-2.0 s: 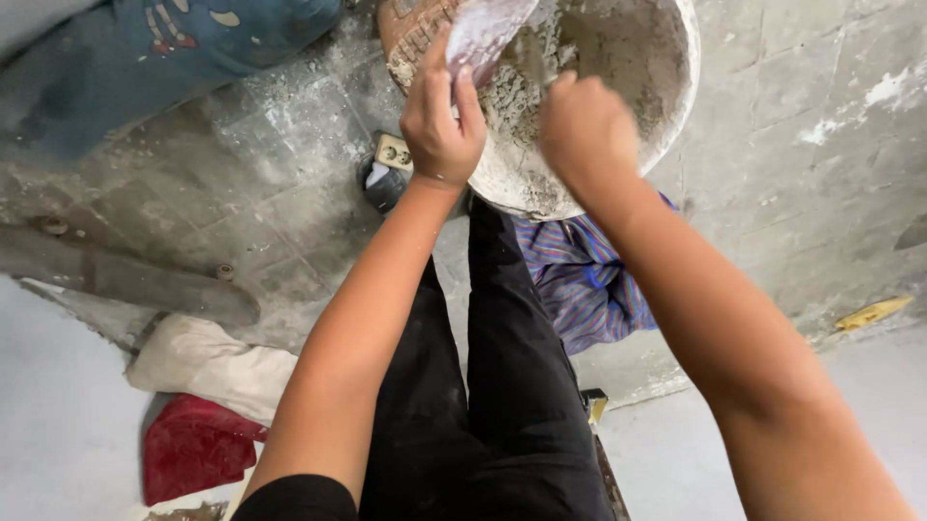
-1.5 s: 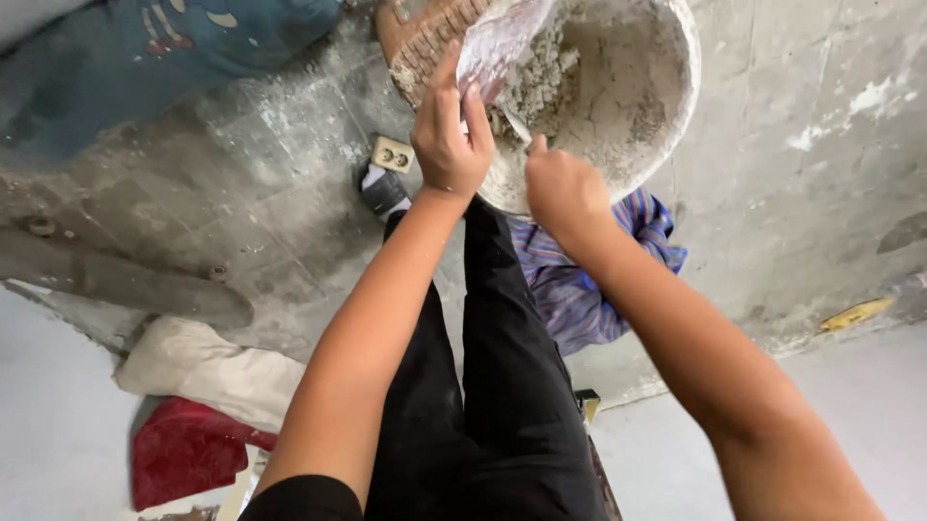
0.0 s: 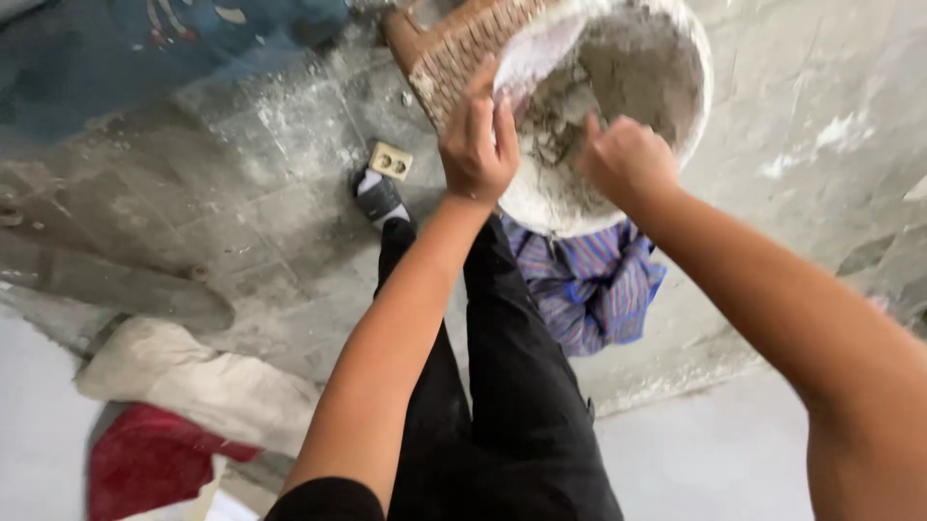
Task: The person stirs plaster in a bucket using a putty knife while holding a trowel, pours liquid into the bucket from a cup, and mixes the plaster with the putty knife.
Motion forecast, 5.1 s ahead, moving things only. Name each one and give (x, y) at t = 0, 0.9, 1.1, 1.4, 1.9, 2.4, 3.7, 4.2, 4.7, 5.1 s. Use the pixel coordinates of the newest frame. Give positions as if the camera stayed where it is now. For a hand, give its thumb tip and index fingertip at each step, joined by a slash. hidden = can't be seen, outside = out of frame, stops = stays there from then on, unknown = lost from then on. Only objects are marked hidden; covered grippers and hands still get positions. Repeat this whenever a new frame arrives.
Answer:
black-handled putty knife: (588, 122) (555, 159) (551, 164) (557, 148) (572, 145) (583, 134) (563, 147) (569, 134) (568, 134) (560, 140)
reddish flat trowel: (530, 58) (522, 81) (522, 85) (521, 78) (515, 84) (509, 72) (510, 75) (507, 77) (503, 76) (498, 84)
left hand: (501, 99)/(496, 96) (496, 110)/(488, 112) (497, 113)/(488, 109) (494, 116)/(487, 116) (493, 112)/(481, 117) (489, 106)/(478, 114) (490, 109)/(480, 113) (484, 106)/(473, 111) stops
right hand: (587, 133)/(605, 140) (566, 162)/(552, 173) (564, 166)/(552, 174) (569, 154)/(568, 184) (572, 146)/(590, 168) (585, 140)/(608, 160) (578, 146)/(585, 167) (565, 135)/(598, 158) (563, 143)/(595, 159) (561, 147)/(592, 161)

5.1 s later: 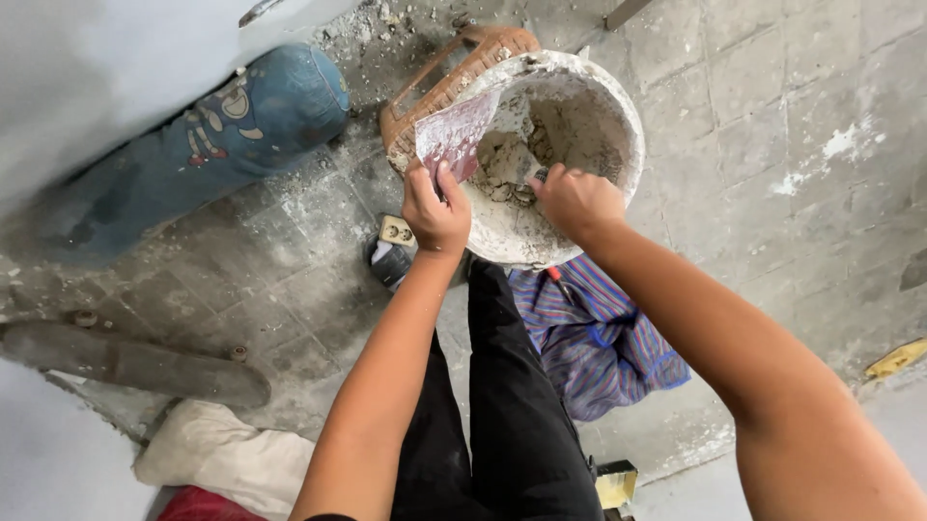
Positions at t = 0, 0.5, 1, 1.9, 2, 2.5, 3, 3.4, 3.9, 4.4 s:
white plaster bucket: (543, 156) (543, 158) (543, 155) (547, 148) (546, 158) (539, 137) (537, 141) (537, 135) stops
black-handled putty knife: (532, 172) (535, 171) (545, 171) (527, 173) (530, 179) (531, 154) (548, 149) (515, 149) (556, 154) (540, 151)
reddish flat trowel: (453, 136) (456, 132) (458, 131) (459, 130) (462, 140) (441, 133) (451, 123) (446, 118) (444, 120) (448, 111)
right hand: (531, 178)/(567, 186) (532, 179)/(565, 188) (546, 186)/(570, 198) (520, 190)/(543, 202) (523, 189)/(549, 199) (535, 173)/(557, 174) (551, 176)/(575, 167) (522, 172)/(536, 163) (560, 174)/(571, 170) (543, 175)/(564, 181)

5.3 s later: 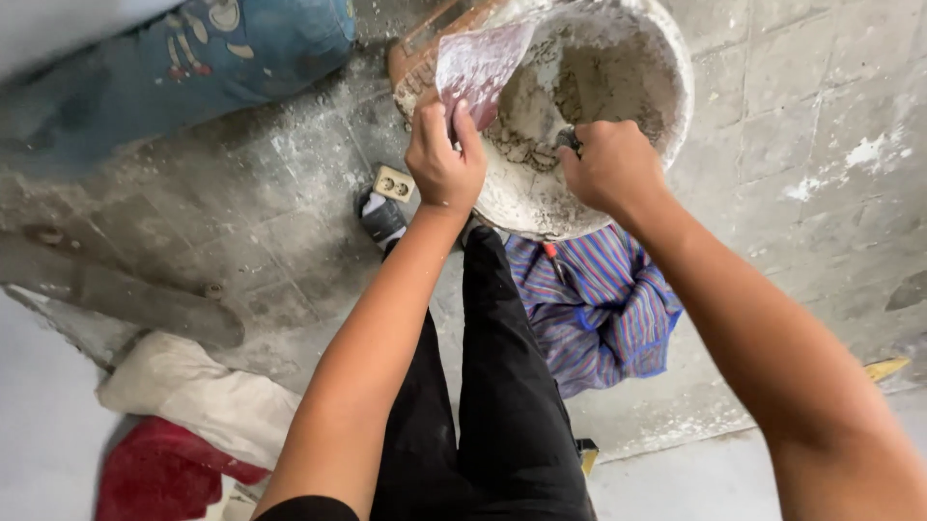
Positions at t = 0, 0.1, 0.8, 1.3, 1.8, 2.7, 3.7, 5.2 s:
black-handled putty knife: (563, 135) (556, 125) (512, 137) (569, 144) (552, 148) (536, 149) (547, 140) (541, 137)
reddish flat trowel: (478, 69) (478, 67) (476, 65) (475, 77) (480, 76) (474, 91) (479, 87) (471, 84)
left hand: (461, 104)/(448, 106) (461, 104)/(448, 105) (459, 102)/(449, 109) (461, 89)/(449, 83) (466, 101)/(453, 102) (460, 119)/(450, 129) (464, 124)/(454, 130) (461, 109)/(447, 116)
right hand: (562, 153)/(579, 149) (556, 151)/(576, 147) (522, 174)/(532, 158) (565, 133)/(579, 119) (545, 162)/(562, 160) (528, 178)/(540, 181) (541, 162)/(557, 172) (544, 142)/(540, 165)

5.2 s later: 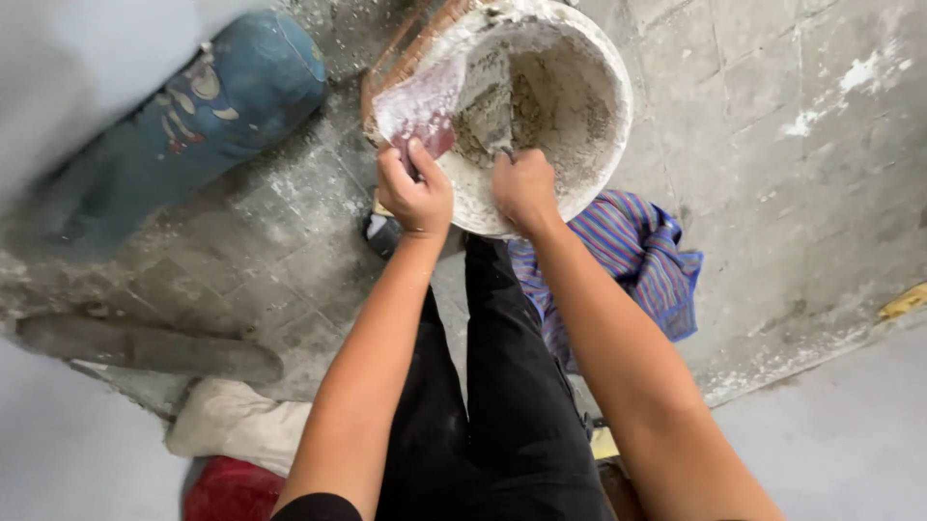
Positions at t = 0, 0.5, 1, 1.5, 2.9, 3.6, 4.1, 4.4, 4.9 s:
white plaster bucket: (519, 116) (523, 112) (506, 120) (498, 115) (499, 125) (545, 110) stops
black-handled putty knife: (501, 142) (504, 127) (501, 123) (517, 117) (517, 172) (575, 185) (563, 191) (563, 217) (545, 201)
reddish flat trowel: (419, 113) (425, 101) (411, 115) (407, 112) (413, 115) (536, 171) (531, 142) (503, 147) (505, 188)
left hand: (415, 136)/(404, 144) (422, 130)/(413, 137) (410, 141)/(403, 148) (403, 138)/(396, 147) (405, 145)/(400, 148) (523, 195)/(514, 187) (529, 175)/(522, 172) (499, 166)/(491, 166) (499, 199)/(485, 195)
right hand: (504, 146)/(507, 166) (497, 139)/(507, 148) (491, 118)/(508, 123) (517, 128)/(535, 131) (534, 190)/(531, 172) (582, 214)/(589, 189) (568, 226)/(571, 210) (574, 243)/(576, 215) (568, 210)/(539, 219)

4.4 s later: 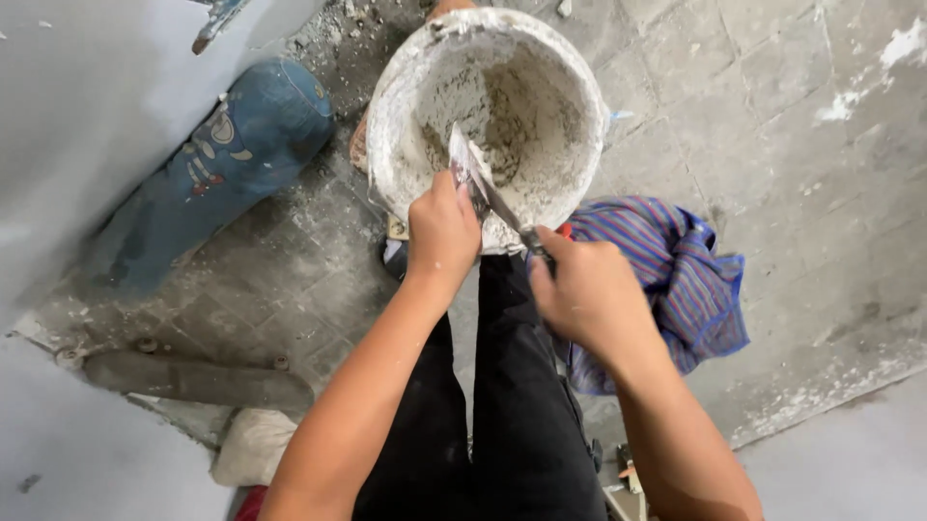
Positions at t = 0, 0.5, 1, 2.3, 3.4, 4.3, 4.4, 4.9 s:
black-handled putty knife: (523, 233) (508, 223) (524, 273) (519, 248) (514, 273) (537, 199) (534, 193) (544, 187)
reddish flat trowel: (466, 166) (464, 211) (461, 198) (477, 247) (462, 190) (449, 203) (454, 198) (448, 193)
left hand: (463, 186)/(457, 186) (458, 219)/(446, 216) (445, 197)/(434, 208) (454, 238)/(468, 251) (457, 195)/(448, 200) (441, 219)/(431, 215) (444, 215)/(432, 205) (441, 221)/(421, 203)
right hand: (535, 260)/(538, 230) (535, 226)/(505, 236) (557, 280)/(526, 288) (559, 261)/(523, 264) (529, 302)/(535, 261) (546, 216)/(565, 200) (543, 212)/(557, 204) (554, 225)/(571, 206)

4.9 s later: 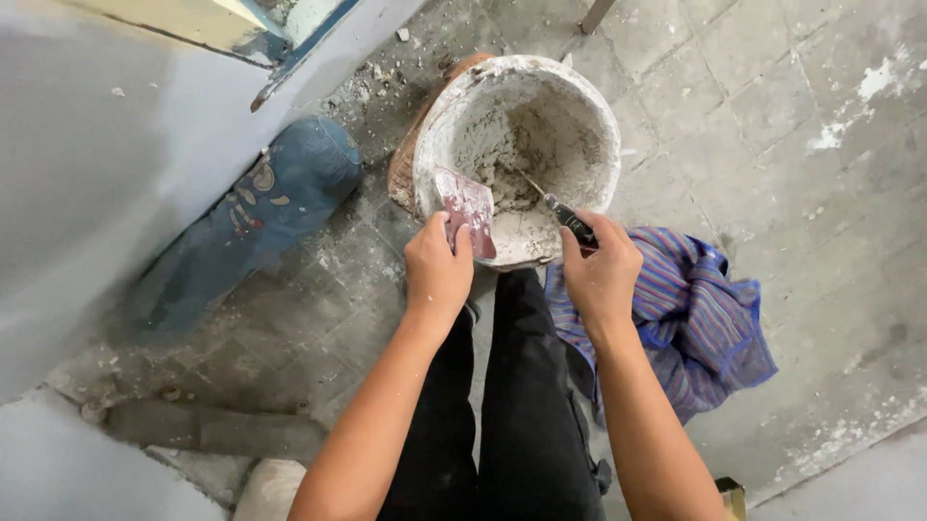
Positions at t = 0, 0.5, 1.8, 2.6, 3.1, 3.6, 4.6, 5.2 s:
black-handled putty knife: (552, 203) (560, 191) (541, 223) (541, 223) (541, 223) (541, 223) hidden hidden
reddish flat trowel: (466, 210) (459, 180) (461, 203) stops
yellowish plastic cup: hidden hidden outside outside outside (513, 63) (579, 221) (588, 207)
left hand: (464, 226)/(446, 212) (460, 200)/(457, 194) outside outside outside (492, 108)/(484, 117) (543, 257)/(534, 253) (482, 245)/(485, 236)
right hand: (564, 222)/(578, 205) (571, 177)/(582, 157) outside outside outside (527, 107)/(511, 113) (582, 257)/(603, 216) (590, 247)/(644, 202)

